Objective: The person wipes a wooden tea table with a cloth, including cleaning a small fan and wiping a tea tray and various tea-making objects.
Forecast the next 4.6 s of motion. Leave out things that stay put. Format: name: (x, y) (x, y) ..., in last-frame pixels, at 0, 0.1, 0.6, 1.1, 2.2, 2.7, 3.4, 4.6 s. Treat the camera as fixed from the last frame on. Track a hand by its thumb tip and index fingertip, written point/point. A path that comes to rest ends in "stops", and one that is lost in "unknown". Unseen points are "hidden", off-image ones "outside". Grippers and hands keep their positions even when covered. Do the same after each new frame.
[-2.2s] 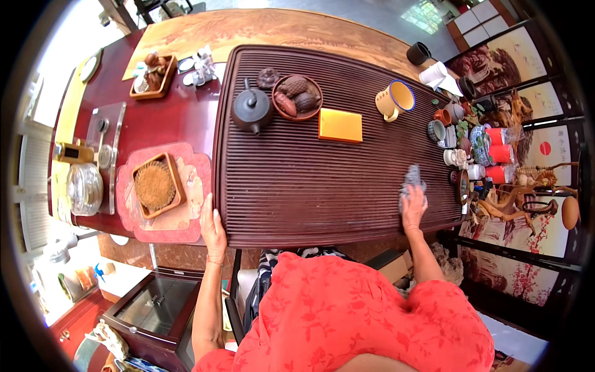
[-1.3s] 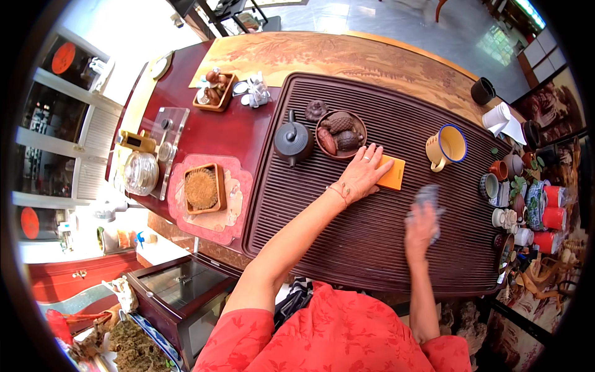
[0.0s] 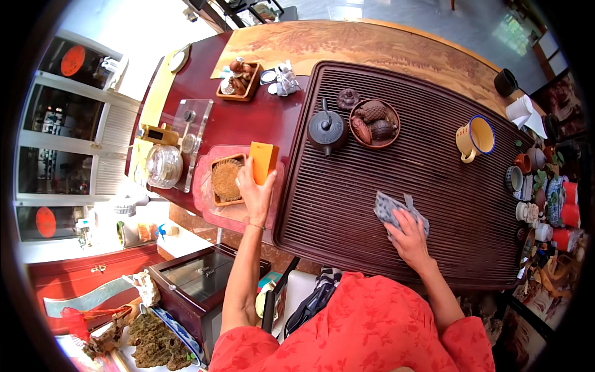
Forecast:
gray wiping cloth: (398, 213) (429, 213) (408, 214) (423, 200) (412, 97) (415, 111) (475, 214) (414, 101)
yellow rectangular box: (263, 162) (263, 148) (275, 134) stops
brown bowl of clay ornaments: (375, 123) (375, 123) (375, 123) (373, 124) (380, 152) (380, 156) stops
yellow mug with blue rim: (475, 138) (475, 138) (475, 138) (475, 138) (475, 138) (475, 138) (475, 138) (373, 135)
left hand: (274, 174)/(250, 158) (274, 159)/(251, 144) (274, 145)/(260, 130) (366, 148)/(355, 144) (364, 175)/(356, 166) (363, 180)/(353, 168) (423, 193)/(426, 176) (357, 181)/(361, 189)
right hand: (394, 236)/(390, 220) (426, 240)/(425, 225) (405, 241)/(403, 228) (412, 224)/(412, 207) (394, 96)/(397, 82) (404, 122)/(402, 106) (463, 208)/(474, 195) (401, 104)/(402, 93)

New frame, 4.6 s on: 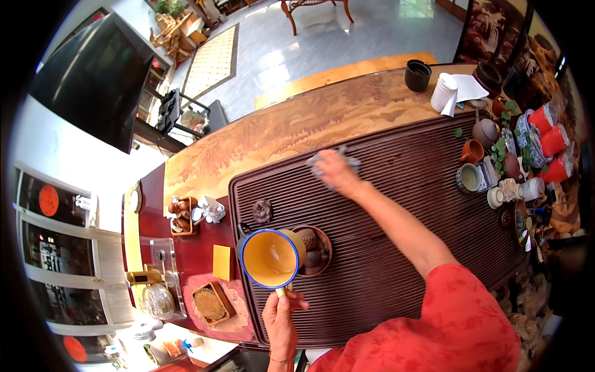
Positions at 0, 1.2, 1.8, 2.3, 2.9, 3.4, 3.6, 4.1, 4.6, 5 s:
gray wiping cloth: (333, 166) (409, 140) (403, 178) (387, 171) (429, 153) (415, 145) (357, 222) (412, 208) (457, 211) (436, 219)
yellow mug with blue rim: (272, 258) (267, 308) (274, 301) (277, 271) (284, 258) (305, 220) (318, 198) (384, 160) (403, 159) (406, 161)
left hand: (282, 295)/(292, 296) (282, 340)/(291, 342) (280, 333)/(293, 337) (277, 308)/(291, 315) (278, 299)/(289, 302) (292, 262)/(302, 268) (307, 238)/(317, 242) (371, 188)/(375, 198) (394, 184)/(397, 193) (349, 230)/(338, 215)
right hand: (322, 176)/(317, 165) (400, 139)/(400, 130) (401, 188)/(399, 174) (387, 175)/(382, 164) (425, 156)/(430, 146) (406, 148)/(405, 138) (350, 240)/(340, 234) (405, 224)/(403, 210) (447, 222)/(453, 206) (424, 229)/(429, 215)

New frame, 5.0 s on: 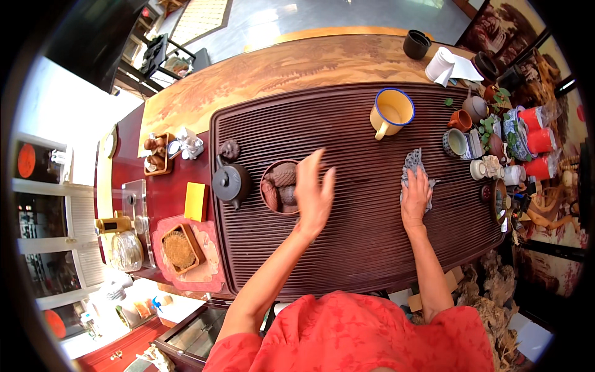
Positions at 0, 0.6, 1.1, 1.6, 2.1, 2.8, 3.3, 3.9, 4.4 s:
gray wiping cloth: (416, 177) (334, 218) (389, 172) (450, 198) (331, 229) (302, 125) (306, 109) (327, 103) (247, 117)
brown bowl of clay ornaments: (283, 187) (288, 185) (288, 184) (342, 166) (358, 160) (353, 160) stops
left hand: (330, 169)/(320, 152) (280, 207)/(273, 205) (278, 207)/(272, 203) (326, 185)/(320, 178) (340, 181)/(333, 169) (258, 240)/(252, 227) (266, 245)/(256, 230) stops
right hand: (402, 186)/(408, 171) (341, 236)/(333, 227) (375, 182)/(373, 168) (439, 211)/(442, 196) (329, 251)/(320, 241) (294, 128)/(288, 114) (285, 105)/(289, 103) (318, 103)/(316, 94) (242, 125)/(234, 118)

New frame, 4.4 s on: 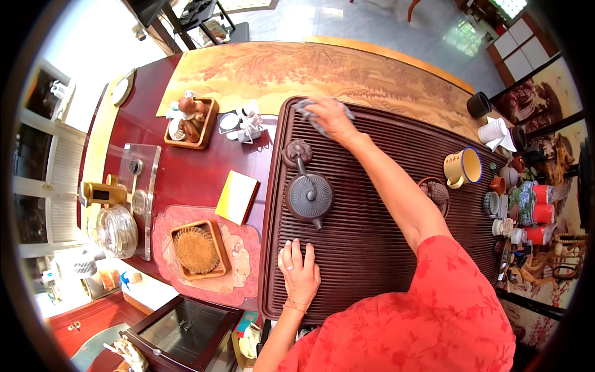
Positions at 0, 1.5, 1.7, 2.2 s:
gray wiping cloth: (322, 115) (370, 194) (371, 206) (379, 129)
right hand: (312, 121)/(306, 111) (366, 193)/(377, 176) (358, 211)/(367, 192) (369, 120)/(370, 117)

